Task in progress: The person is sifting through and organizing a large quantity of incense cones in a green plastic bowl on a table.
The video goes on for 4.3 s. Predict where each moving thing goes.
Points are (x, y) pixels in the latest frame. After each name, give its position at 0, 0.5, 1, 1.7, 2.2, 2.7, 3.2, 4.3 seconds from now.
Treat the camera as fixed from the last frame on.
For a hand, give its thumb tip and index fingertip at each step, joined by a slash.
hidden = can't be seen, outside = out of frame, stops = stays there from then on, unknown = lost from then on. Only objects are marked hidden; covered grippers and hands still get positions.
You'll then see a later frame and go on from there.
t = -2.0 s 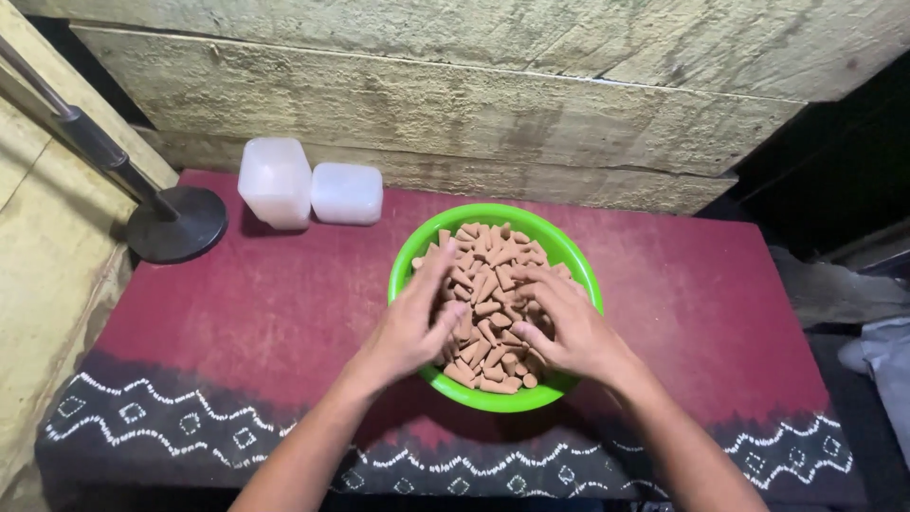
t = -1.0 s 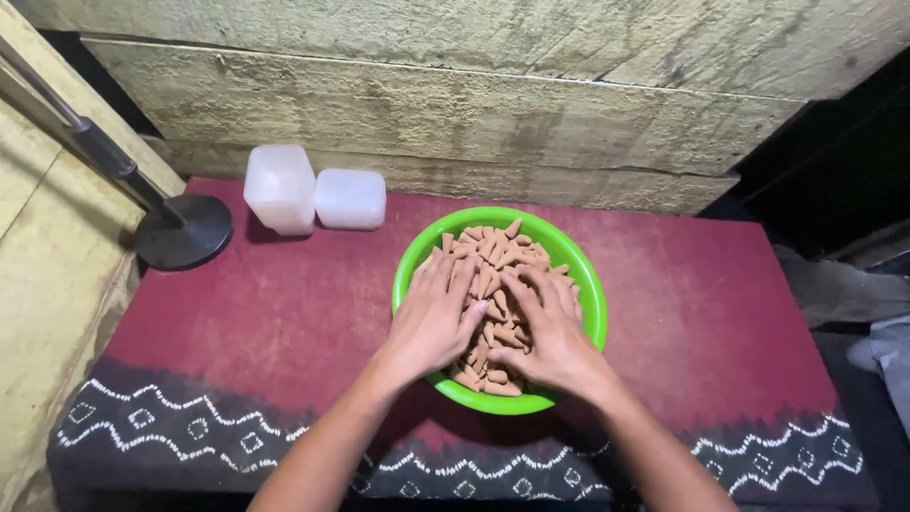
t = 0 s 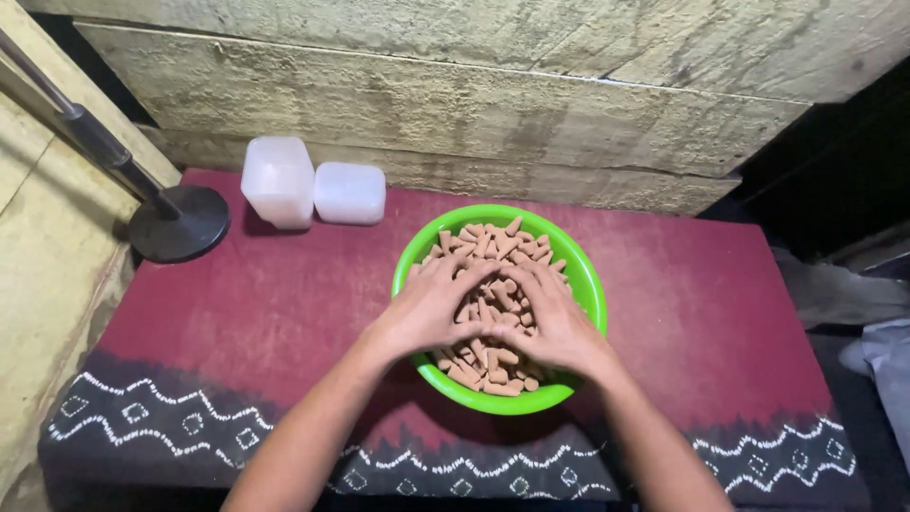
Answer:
left hand: (491, 333)/(495, 263) (501, 265)/(514, 234) (505, 333)/(499, 277) (496, 309)/(488, 285) (478, 341)/(474, 266) (477, 321)/(478, 270) (530, 284)/(507, 256) (485, 331)/(478, 289)
right hand: (489, 334)/(499, 267) (531, 254)/(516, 228) (502, 324)/(508, 280) (514, 322)/(501, 268) (521, 328)/(520, 252) (485, 328)/(482, 257) (522, 282)/(512, 234) (491, 336)/(482, 287)

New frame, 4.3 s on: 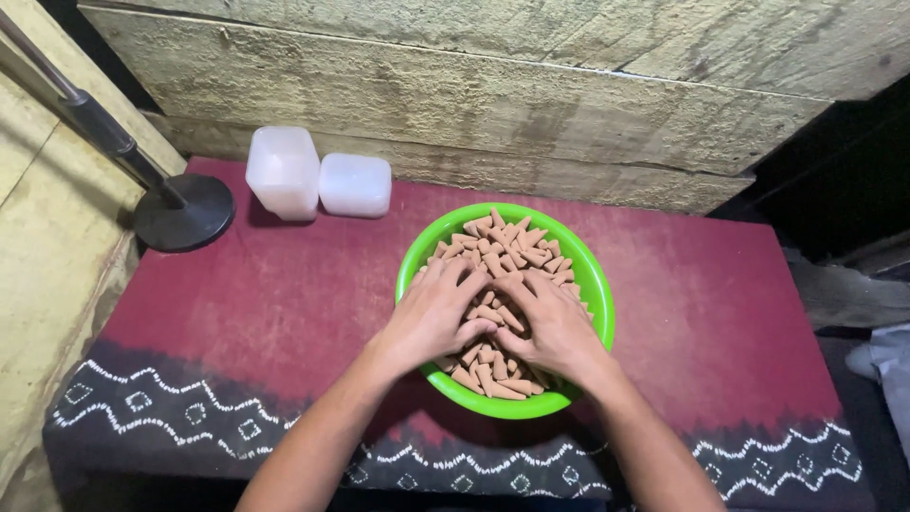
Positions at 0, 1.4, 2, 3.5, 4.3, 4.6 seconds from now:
left hand: (491, 329)/(485, 286) (496, 339)/(492, 290) (511, 271)/(496, 267) (495, 332)/(498, 297) (493, 317)/(494, 277) (517, 355)/(496, 279)
right hand: (498, 334)/(489, 284) (510, 329)/(502, 271) (528, 260)/(533, 218) (511, 333)/(505, 289) (529, 348)/(529, 273) (502, 389)/(518, 281)

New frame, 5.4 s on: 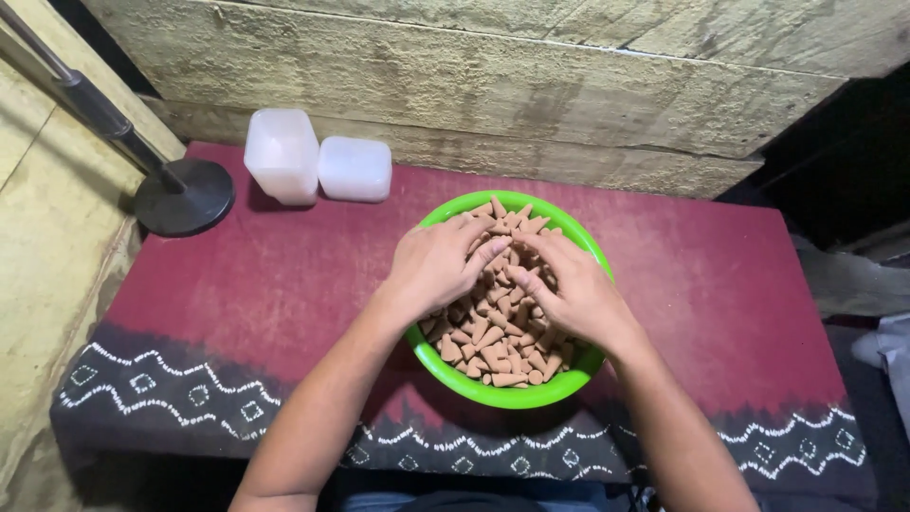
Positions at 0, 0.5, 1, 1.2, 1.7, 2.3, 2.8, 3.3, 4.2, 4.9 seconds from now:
left hand: (500, 238)/(496, 227) (454, 243)/(470, 231) (470, 254)/(474, 238) (492, 267)/(492, 236) (504, 371)/(521, 320) (486, 322)/(495, 296) (465, 302)/(480, 274) (440, 296)/(469, 260) (473, 301)/(482, 270) (562, 302)/(573, 269)
right hand: (510, 273)/(508, 235) (452, 333)/(442, 288) (554, 325)/(536, 290) (588, 294)/(584, 260) (587, 299)/(576, 267) (501, 356)/(498, 308) (470, 324)/(469, 309) (452, 334)/(449, 303) (547, 321)/(528, 310) (599, 287)/(595, 244)

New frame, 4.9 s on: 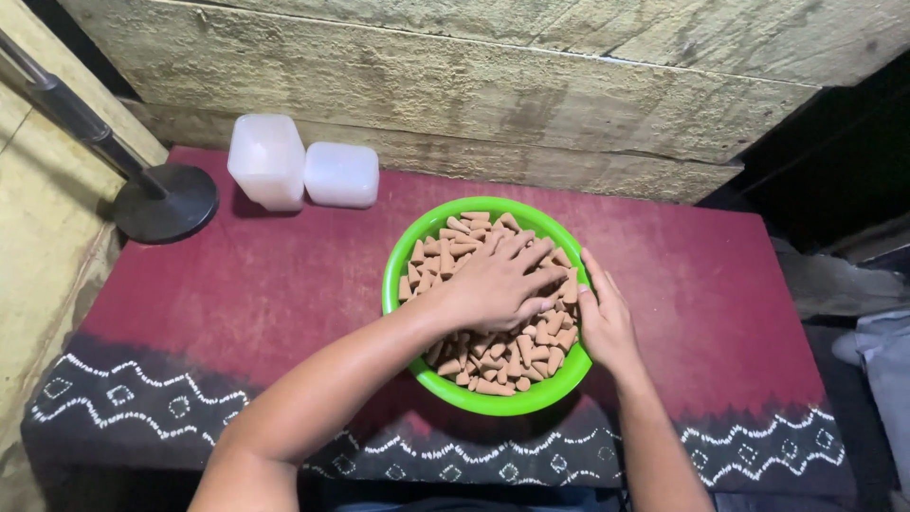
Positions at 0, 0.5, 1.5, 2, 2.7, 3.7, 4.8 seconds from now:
left hand: (550, 306)/(560, 273) (479, 348)/(493, 335) (434, 298)/(451, 261) (489, 335)/(495, 269) (488, 276)/(504, 258) (476, 323)/(461, 294) (492, 312)/(467, 301)
right hand: (586, 291)/(582, 248) (561, 297)/(559, 254) (501, 301)/(483, 264) (483, 338)/(492, 256) (519, 277)/(509, 248) (475, 356)/(485, 272) (507, 294)/(494, 277)

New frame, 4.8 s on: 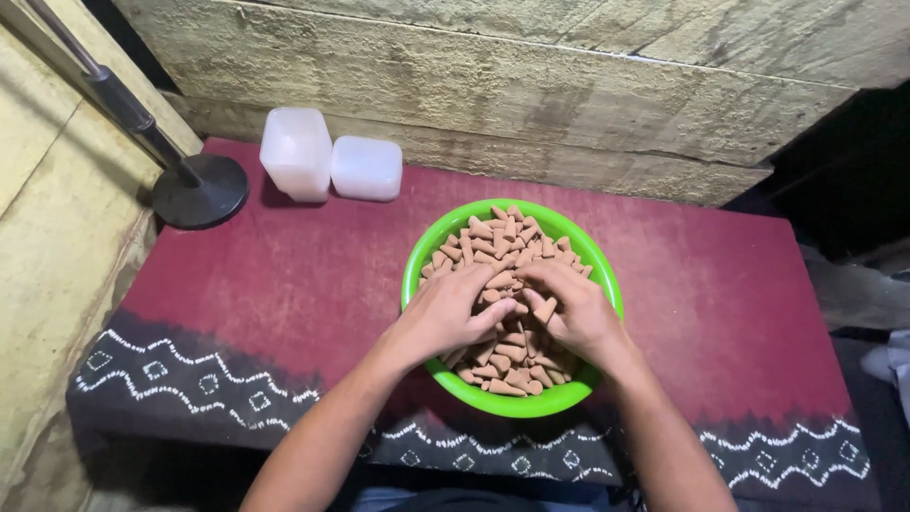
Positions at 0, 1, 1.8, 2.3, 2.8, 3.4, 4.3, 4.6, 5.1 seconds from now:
left hand: (512, 308)/(488, 296) (514, 314)/(520, 263) (485, 263)/(483, 223) (499, 362)/(496, 290) (501, 272)/(502, 273) (513, 350)/(507, 278) (499, 331)/(501, 239) (495, 360)/(501, 279) (507, 314)/(508, 287)
right hand: (527, 291)/(515, 273) (521, 293)/(516, 261) (488, 284)/(490, 256) (503, 359)/(509, 293) (521, 292)/(516, 259) (498, 385)/(514, 280) (531, 323)/(545, 234) (489, 387)/(507, 286) (514, 320)/(512, 288)

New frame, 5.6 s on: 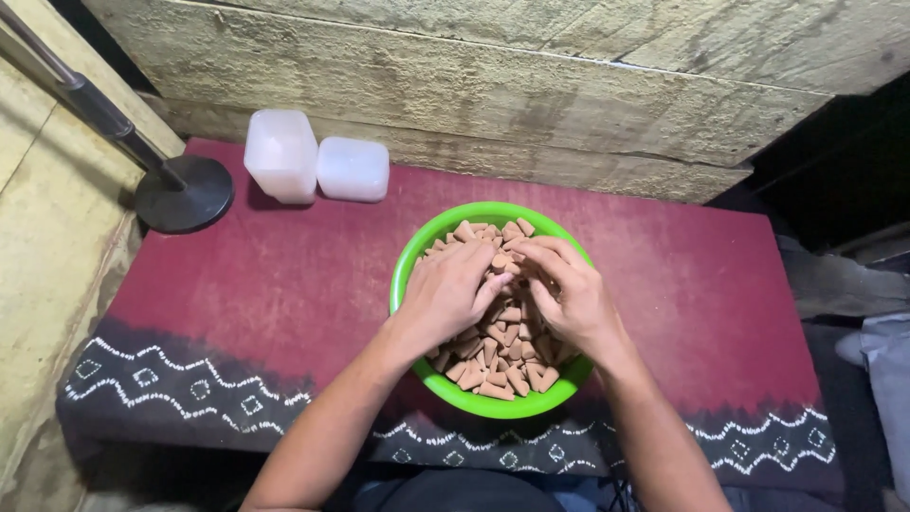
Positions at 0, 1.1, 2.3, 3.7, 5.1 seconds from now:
left hand: (505, 280)/(488, 271) (496, 269)/(514, 250) (498, 240)/(488, 251) (449, 256)/(467, 236) (453, 255)/(460, 246)
right hand: (528, 274)/(511, 246) (520, 268)/(513, 240) (543, 242)/(517, 246) (559, 281)/(545, 278) (467, 299)/(470, 253)

